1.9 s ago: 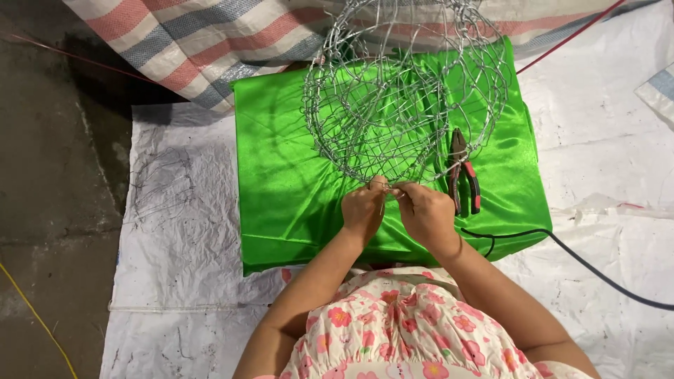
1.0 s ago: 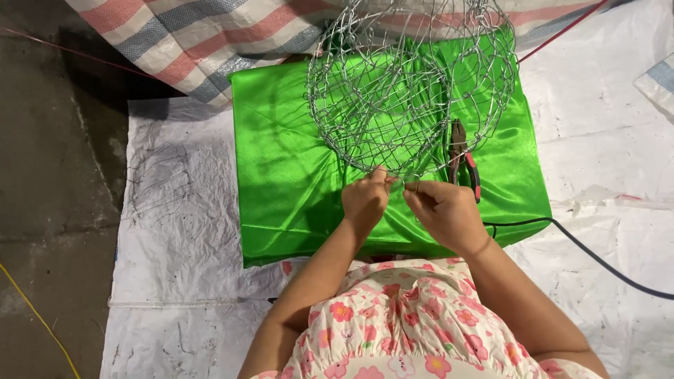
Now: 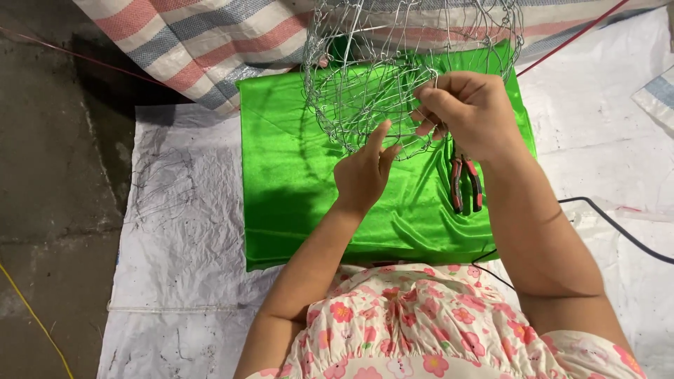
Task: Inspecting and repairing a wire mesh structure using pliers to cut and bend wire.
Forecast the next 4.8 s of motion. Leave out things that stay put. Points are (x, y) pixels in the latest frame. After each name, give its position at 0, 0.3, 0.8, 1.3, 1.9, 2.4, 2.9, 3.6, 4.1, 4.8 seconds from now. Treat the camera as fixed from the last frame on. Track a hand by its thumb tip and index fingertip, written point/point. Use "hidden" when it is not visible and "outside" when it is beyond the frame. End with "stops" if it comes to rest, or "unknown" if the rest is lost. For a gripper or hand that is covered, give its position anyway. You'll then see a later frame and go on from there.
short thin piece of wire: (430, 84) (431, 98) (414, 131) (413, 134) hidden hidden hidden hidden hidden hidden
left hand: (396, 147)/(384, 121) (402, 148)/(391, 134) (406, 151)/(395, 134) (400, 151)/(386, 136) (402, 163)/(392, 152) (402, 158)/(395, 160) (403, 161)/(394, 161) (403, 166)/(396, 166) (395, 176)/(371, 145) (401, 172)/(402, 145)
right hand: (423, 92)/(419, 101) (424, 110)/(420, 102) (412, 132)/(419, 99) (421, 132)/(418, 118) (409, 124)/(405, 120) (434, 125)/(429, 132) (406, 138)/(395, 118) (413, 160)/(408, 133) (396, 160)/(400, 129) (408, 157)/(402, 152)

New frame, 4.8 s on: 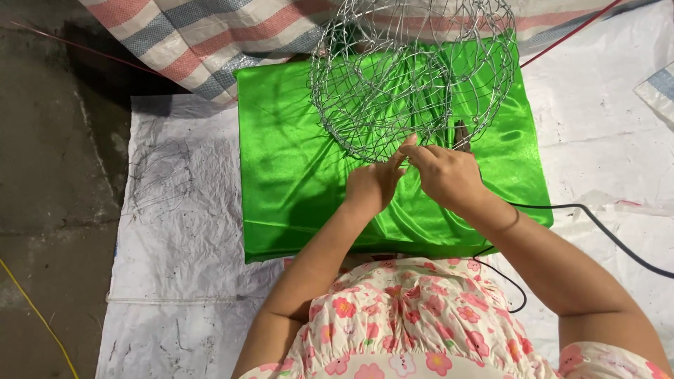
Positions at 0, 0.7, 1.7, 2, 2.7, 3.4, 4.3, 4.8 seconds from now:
short thin piece of wire: hidden hidden (397, 161) (394, 169) (388, 161) (381, 165) (382, 171) (383, 173)
left hand: (405, 169)/(405, 141) (388, 157)/(389, 157) (384, 165)/(392, 165) (402, 177)/(395, 154) (380, 171)/(386, 168) (366, 169)/(381, 166) (375, 167)/(367, 183) (382, 183)/(375, 182)
right hand: (412, 154)/(406, 148) (414, 147)/(394, 136) (411, 146)/(397, 142) (407, 146)/(400, 144) (410, 145)/(395, 146) (405, 147)/(386, 138) (401, 157)/(393, 153) (416, 150)/(398, 149)

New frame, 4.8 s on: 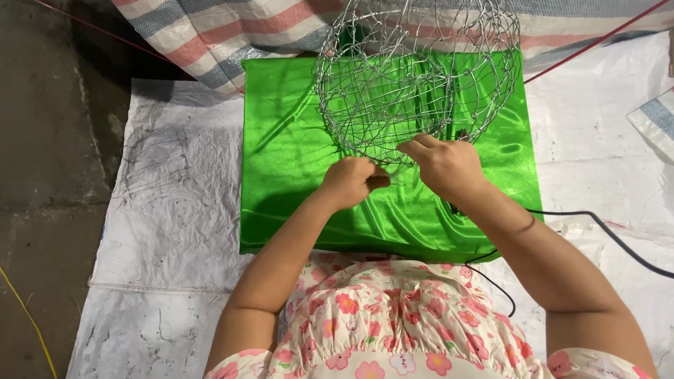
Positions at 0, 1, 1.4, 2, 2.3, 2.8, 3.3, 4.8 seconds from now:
silver wire mesh basket: (417, 74) (412, 75) (409, 77) (414, 78) (416, 76) (416, 79) (400, 81) (402, 85)
short thin piece of wire: (390, 173) (394, 199) (392, 188) (410, 177) (402, 180) (413, 183) (404, 174) (399, 174)
left hand: (388, 182)/(380, 181) (400, 215)/(391, 199) (378, 165)/(386, 168) (405, 174)/(396, 169) (407, 166)/(395, 169) (415, 172)/(395, 183) (404, 174)/(385, 194) (384, 171)/(389, 165)
right hand: (424, 151)/(407, 149) (413, 190)/(399, 183) (388, 202)/(381, 203) (406, 183)/(414, 175) (396, 188)/(397, 183) (407, 177)/(399, 178) (409, 177)/(399, 157) (409, 172)/(394, 156)

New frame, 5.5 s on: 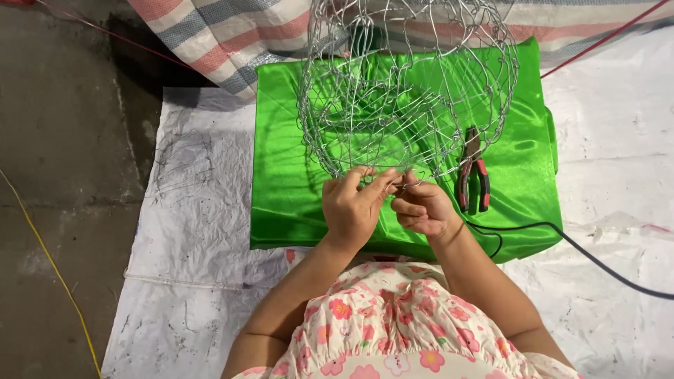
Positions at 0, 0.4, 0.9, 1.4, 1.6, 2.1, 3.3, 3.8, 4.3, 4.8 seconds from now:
silver wire mesh basket: (408, 84) (404, 87) (397, 89) (396, 92) (391, 95) (398, 98) stops
short thin piece of wire: (406, 184) (433, 178) (401, 195) (372, 212) (372, 212) (372, 208) (367, 205) (365, 205) (370, 200) (379, 204)
left hand: (395, 183)/(395, 169) (384, 175)/(381, 168) (373, 186)/(377, 182) (357, 203)/(365, 197) (370, 209)/(371, 198) (375, 180)/(376, 182) (359, 204)/(352, 203) (362, 210)/(352, 203) (371, 197)/(375, 196) (378, 195)/(378, 200)
right hand: (413, 175)/(393, 176) (447, 184)/(445, 167) (393, 157)/(398, 148) (389, 152)/(388, 141) (386, 160)/(382, 148) (382, 166)/(380, 153) (378, 175)/(369, 160) (401, 221)/(399, 208) (381, 206)/(386, 195) (387, 204)/(392, 202)

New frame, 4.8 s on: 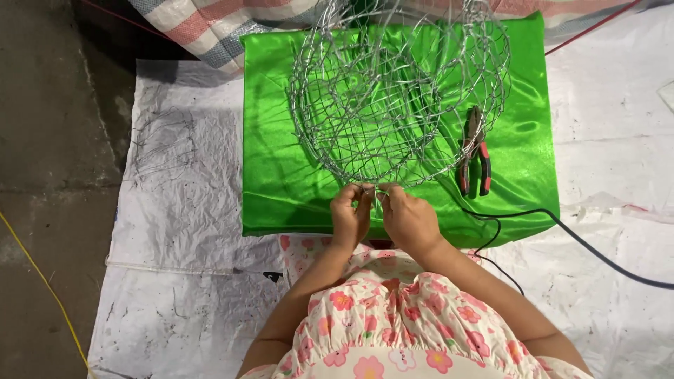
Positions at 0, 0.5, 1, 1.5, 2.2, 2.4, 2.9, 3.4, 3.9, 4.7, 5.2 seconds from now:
short thin piece of wire: (376, 197) (370, 193) (372, 186) (372, 188) (386, 192) (379, 186) (385, 191) (375, 191) (379, 194) (366, 220) (370, 215)
left hand: (375, 187)/(374, 192) (370, 184)/(374, 188) (364, 182)/(368, 191) (367, 183)/(372, 189) (391, 198)/(379, 183) (376, 203)/(376, 179) (386, 190)/(373, 193) (375, 190)/(363, 195) (379, 192)/(378, 218) (378, 223)/(377, 222) (376, 222)/(370, 227)
right hand: (383, 196)/(389, 193) (376, 194)/(375, 181) (389, 188)/(381, 173) (381, 189)/(375, 180) (402, 183)/(390, 194) (392, 181)/(384, 188) (382, 187)/(387, 198) (377, 188)/(380, 193) (377, 193)/(383, 201) (392, 185)/(394, 191) (373, 207)/(361, 211)

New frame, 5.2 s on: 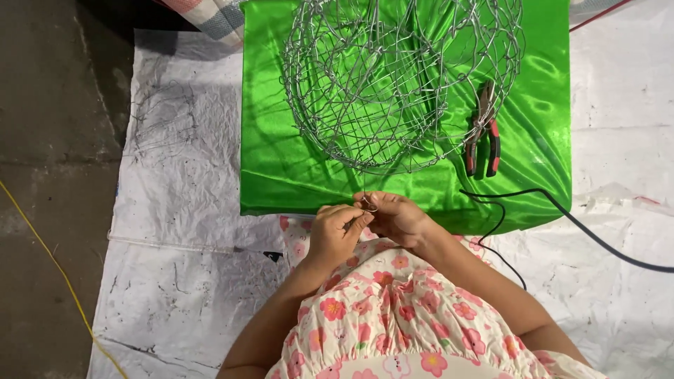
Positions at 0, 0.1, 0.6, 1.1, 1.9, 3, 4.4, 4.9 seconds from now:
silver wire mesh basket: (401, 69) (401, 69) (401, 69) (409, 56) (419, 51) (422, 64) stops
short thin piece of wire: (368, 205) (368, 205) (370, 219) (383, 199) (423, 182) (414, 200) (407, 213) (426, 224)
left hand: (373, 214)/(367, 218) (373, 215)/(365, 220) (351, 207)/(361, 209) (392, 185)/(394, 175) (413, 168)/(419, 169) (403, 189)/(408, 183) (402, 180)/(404, 184) (402, 179)/(403, 183)
right hand: (371, 195)/(359, 199) (373, 196)/(360, 199) (377, 212)/(377, 215) (379, 210)/(384, 195) (414, 193)/(414, 188) (435, 193)/(415, 200) (406, 198)/(409, 207) (411, 198)/(412, 215)

